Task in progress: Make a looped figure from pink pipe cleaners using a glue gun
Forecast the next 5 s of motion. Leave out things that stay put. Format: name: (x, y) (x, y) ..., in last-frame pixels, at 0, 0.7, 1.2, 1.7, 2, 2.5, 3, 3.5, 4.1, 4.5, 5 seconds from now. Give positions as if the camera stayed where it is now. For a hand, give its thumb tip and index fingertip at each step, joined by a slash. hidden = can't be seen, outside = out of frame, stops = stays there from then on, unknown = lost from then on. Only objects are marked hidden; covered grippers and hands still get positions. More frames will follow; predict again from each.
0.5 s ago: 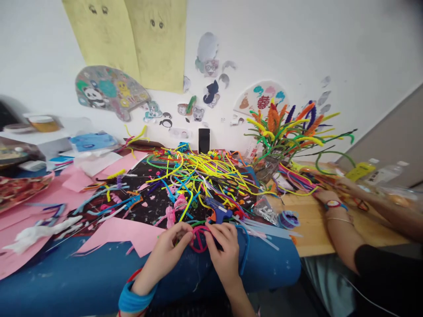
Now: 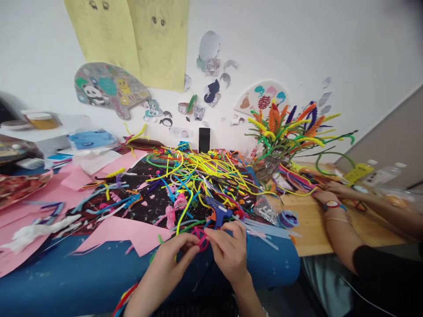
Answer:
short pink pipe cleaner strip: (202, 240) (205, 254) (205, 267) (204, 260) (198, 236) (198, 231) (198, 230) (197, 231) (198, 233) (199, 235) (202, 233)
left hand: (198, 246)/(201, 247) (206, 265)/(208, 277) (203, 279)/(199, 293) (197, 270)/(193, 290) (194, 244)/(196, 245) (191, 236)/(199, 238) (191, 236)/(194, 239) (190, 239)/(195, 240) (190, 240)/(195, 240) (191, 241)/(196, 240) (194, 235)/(202, 232)
right hand: (211, 234)/(205, 231) (227, 237)/(217, 232) (214, 253)/(201, 248) (216, 239)/(207, 235) (210, 227)/(199, 220) (206, 227)/(201, 225) (206, 228)/(202, 226) (204, 227)/(202, 229) (207, 229)/(203, 231) (206, 231)/(203, 234) (216, 228)/(210, 230)

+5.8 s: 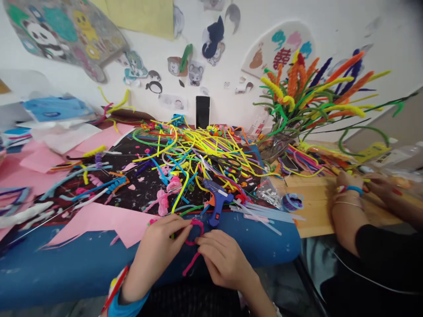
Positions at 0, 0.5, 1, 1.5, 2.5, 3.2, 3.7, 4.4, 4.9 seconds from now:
pink pipe cleaner ring: (193, 232) (193, 232) (188, 231) (236, 227) (231, 226) stops
short pink pipe cleaner strip: (192, 262) (194, 257) (235, 251) (270, 256) (241, 238) (239, 233) (250, 241) (324, 284) (269, 244)
left hand: (189, 226)/(194, 228) (182, 239)/(192, 237) (180, 246)/(182, 249) (234, 238)/(238, 239) (232, 234)/(233, 225) (228, 244)/(235, 244) (229, 248)/(236, 245) (270, 263)/(273, 259) (254, 254)/(260, 246)
right hand: (205, 253)/(194, 255) (209, 247)/(197, 248) (246, 238)/(240, 239) (275, 249)/(268, 248) (248, 229)/(242, 229) (249, 228)/(242, 227) (259, 232)/(254, 235) (305, 268)/(300, 271) (281, 248)/(276, 245)

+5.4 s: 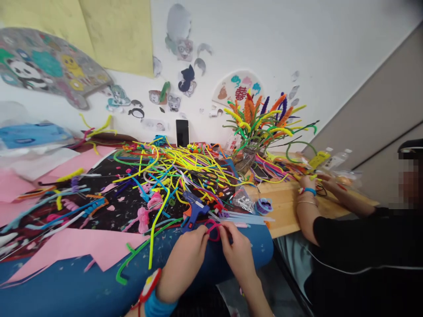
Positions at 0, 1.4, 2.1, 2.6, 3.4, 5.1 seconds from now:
short pink pipe cleaner strip: (214, 225) (215, 242) (195, 264) (205, 251) (213, 249) (217, 256)
left hand: (205, 234)/(212, 238) (199, 262)/(204, 275) (205, 246)/(196, 276) (200, 255)/(199, 280) (208, 259)/(210, 271) (204, 265)/(206, 273)
right hand: (222, 228)/(217, 228) (230, 241)/(228, 254) (212, 252)/(202, 246) (218, 247)/(209, 242) (225, 240)/(214, 230) (230, 268)/(229, 267)

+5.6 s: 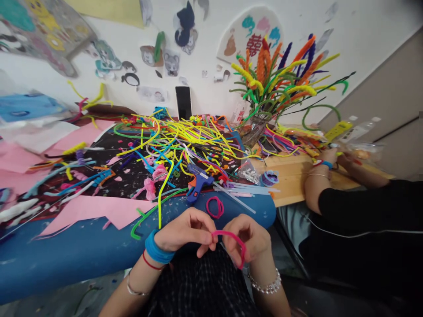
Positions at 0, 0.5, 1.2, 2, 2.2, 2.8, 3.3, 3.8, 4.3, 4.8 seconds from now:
short pink pipe cleaner strip: (233, 236) (218, 239) (220, 216) (225, 210) (228, 204) (223, 213) (226, 212) (222, 211) (222, 216) (220, 210)
left hand: (214, 239)/(214, 244) (203, 241)/(203, 245) (203, 222)/(211, 213) (221, 232)/(224, 231) (223, 227)/(224, 229) (223, 233)/(223, 233) (228, 233)/(225, 225) (221, 253)/(224, 259) (214, 216)/(216, 221) (215, 216)/(208, 226)
right hand: (244, 258)/(218, 253) (232, 248)/(221, 255) (227, 230)/(225, 234) (222, 229)/(221, 234) (225, 223)/(222, 229) (224, 229)/(221, 234) (229, 225)/(226, 230) (224, 222)/(221, 230) (229, 215)/(226, 221) (227, 209)/(224, 215)

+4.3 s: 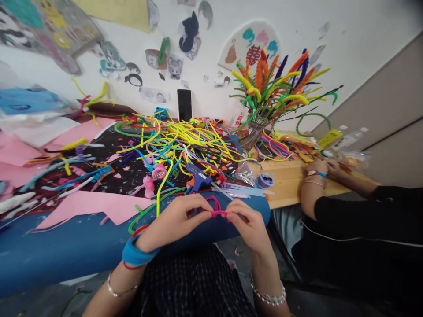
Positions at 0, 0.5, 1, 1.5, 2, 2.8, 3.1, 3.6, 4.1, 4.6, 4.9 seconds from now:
short pink pipe cleaner strip: (219, 213) (218, 208) (216, 204) stops
left hand: (212, 213)/(214, 218) (213, 212)/(205, 222) (209, 207)/(210, 208) (205, 202)/(206, 204) (205, 202)/(203, 203) (204, 202)/(205, 204) (204, 202)/(205, 205) (205, 203)/(204, 205) (207, 207)/(208, 209) (207, 205)/(204, 208) (205, 205)/(205, 207)
right hand: (226, 213)/(223, 218) (224, 207)/(221, 213) (228, 204)/(221, 204) (226, 203)/(217, 201) stops

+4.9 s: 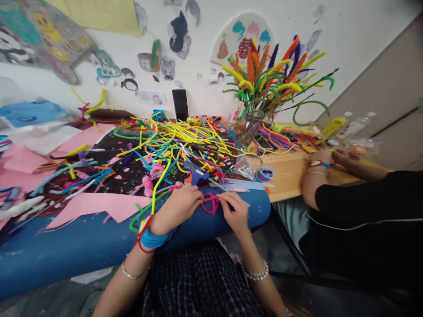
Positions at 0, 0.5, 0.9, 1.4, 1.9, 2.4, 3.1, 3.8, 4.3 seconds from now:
short pink pipe cleaner strip: (211, 198) (210, 198) (210, 198) (210, 198) (209, 200) (208, 193) (182, 194) (168, 216) (146, 222)
left hand: (203, 200)/(203, 202) (201, 199)/(199, 205) (202, 200)/(200, 204) (201, 202)/(199, 206) (200, 203)/(199, 208) (196, 195)/(200, 197) (172, 198)/(178, 191) (160, 215)/(164, 216) (133, 214)/(138, 216)
right hand: (223, 198)/(215, 197) (221, 198)/(213, 198) (221, 198)/(214, 197) (220, 199)/(213, 197) (220, 199)/(212, 198) (220, 193)/(214, 188) (189, 196)/(183, 192) (173, 213)/(164, 218) (162, 214)/(161, 224)

